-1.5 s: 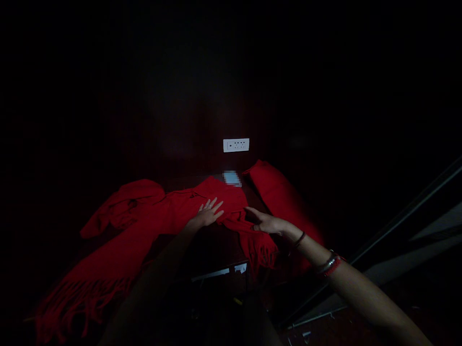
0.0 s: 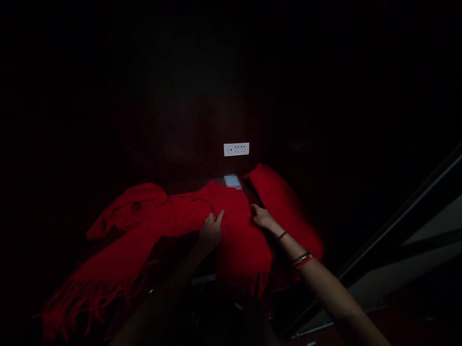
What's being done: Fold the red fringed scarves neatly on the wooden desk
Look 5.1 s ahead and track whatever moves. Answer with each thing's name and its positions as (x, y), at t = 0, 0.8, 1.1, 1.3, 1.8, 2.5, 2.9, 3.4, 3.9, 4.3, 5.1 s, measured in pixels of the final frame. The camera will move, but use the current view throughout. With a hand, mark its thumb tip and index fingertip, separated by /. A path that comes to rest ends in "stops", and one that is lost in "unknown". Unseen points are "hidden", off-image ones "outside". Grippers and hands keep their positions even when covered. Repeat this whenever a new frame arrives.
left hand: (220, 228)/(222, 212) (224, 221)/(224, 211) (222, 224)/(218, 213) (224, 229)/(217, 215) (221, 227)/(214, 213) (228, 233)/(225, 220) (232, 228)/(226, 213) (227, 223)/(223, 210) (225, 208)/(219, 199) (223, 208)/(217, 199) (200, 198)/(193, 195)
right hand: (253, 219)/(249, 208) (237, 221)/(238, 209) (250, 220)/(252, 209) (253, 220)/(252, 210) (256, 218)/(254, 210) (252, 222)/(249, 213) (255, 218)/(254, 209) (241, 217)/(241, 207) (232, 206)/(234, 196) (230, 203)/(231, 195) (223, 189)/(224, 189)

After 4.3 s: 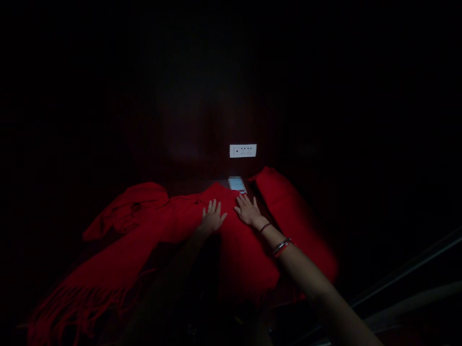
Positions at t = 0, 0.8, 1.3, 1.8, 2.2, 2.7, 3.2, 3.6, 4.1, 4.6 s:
left hand: (226, 212)/(220, 202) (202, 201)/(195, 197) (198, 198)/(197, 197) (202, 199)/(195, 194) (200, 197)/(198, 192) (205, 199)/(202, 189) (212, 203)/(210, 198) (210, 205)/(210, 198) (225, 219)/(226, 209) (228, 214)/(223, 206)
right hand: (234, 208)/(235, 199) (227, 192)/(227, 192) (229, 186)/(229, 186) (220, 189)/(220, 184) (215, 190)/(207, 184) (214, 181)/(212, 182) (221, 195)/(217, 191) (223, 197)/(220, 191) (238, 211)/(236, 205) (232, 208)/(232, 202)

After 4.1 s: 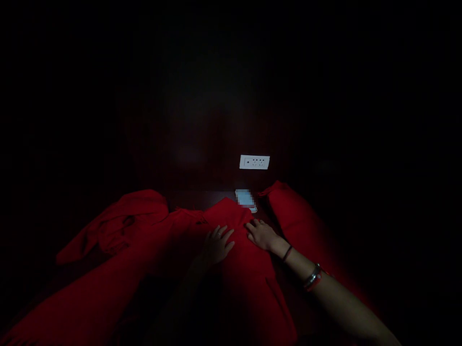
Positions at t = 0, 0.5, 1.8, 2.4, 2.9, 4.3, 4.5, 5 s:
red fringed scarf: (222, 227) (221, 226) (223, 227) (223, 227) (223, 226) (223, 230) (222, 230) (203, 244)
left hand: (232, 242)/(233, 229) (236, 238)/(229, 225) (237, 239)/(229, 225) (238, 239)/(229, 226) (238, 239)/(233, 225) (237, 237)/(229, 224) (232, 238)/(224, 225) (117, 288)/(126, 262)

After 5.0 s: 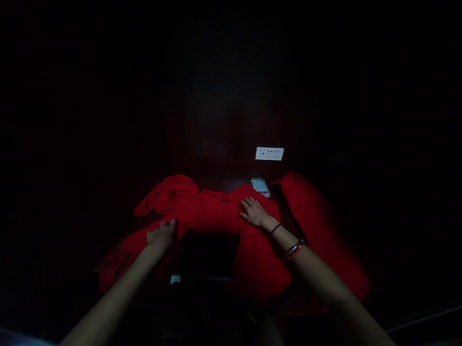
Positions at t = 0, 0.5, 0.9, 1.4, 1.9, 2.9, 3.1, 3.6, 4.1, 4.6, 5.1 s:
red fringed scarf: (226, 213) (226, 217) (244, 223) (249, 212) (249, 222) (247, 226) (248, 224) (248, 228) (249, 227) stops
left hand: (172, 232)/(175, 219) (194, 212)/(197, 211) (232, 220)/(230, 198) (233, 179)/(238, 176) (251, 208)/(252, 205) (241, 204)/(243, 204) (234, 191)/(236, 187) (253, 211)/(250, 208) (246, 201)/(243, 193) (222, 187)/(224, 188) (236, 202)/(237, 197)
right hand: (240, 214)/(241, 202) (219, 210)/(214, 216) (245, 193)/(242, 180) (259, 183)/(259, 171) (259, 217)/(263, 207) (264, 234)/(265, 223) stops

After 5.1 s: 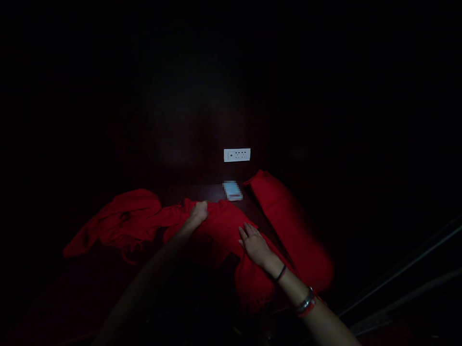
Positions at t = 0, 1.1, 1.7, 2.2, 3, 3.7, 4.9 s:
red fringed scarf: (224, 235) (224, 236) (225, 236) (222, 238) (223, 238) (230, 238) (231, 241)
left hand: (207, 212)/(208, 206) (225, 212)/(224, 210) (197, 206)/(199, 207) (203, 213)/(202, 203) (218, 220)/(217, 211) unknown
right hand: (240, 241)/(240, 229) (239, 240)/(239, 228) (225, 214)/(221, 215) (218, 214)/(216, 217) (218, 207)/(217, 208) (245, 238)/(241, 224) (234, 226)/(233, 225)

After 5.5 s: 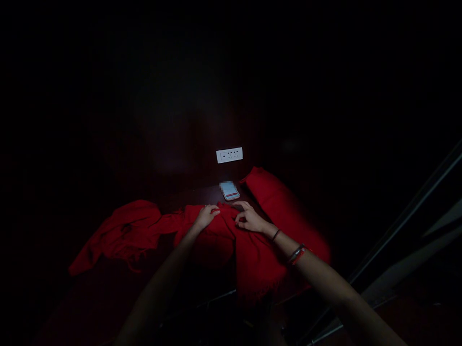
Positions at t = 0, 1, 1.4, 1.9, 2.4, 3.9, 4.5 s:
red fringed scarf: (232, 237) (237, 239) (237, 239) (240, 237) (242, 237) (241, 243) (241, 239)
left hand: (219, 212)/(221, 211) (220, 220)/(223, 216) (219, 220)/(220, 218) (213, 211)/(215, 212) (224, 207)/(225, 212) (210, 223)/(216, 212) (211, 219)/(215, 213)
right hand: (238, 223)/(237, 224) (286, 253)/(285, 254) (256, 239)/(252, 239) (272, 239)/(271, 234) (263, 220)/(264, 213) (254, 228)/(251, 222) (244, 218)/(242, 208)

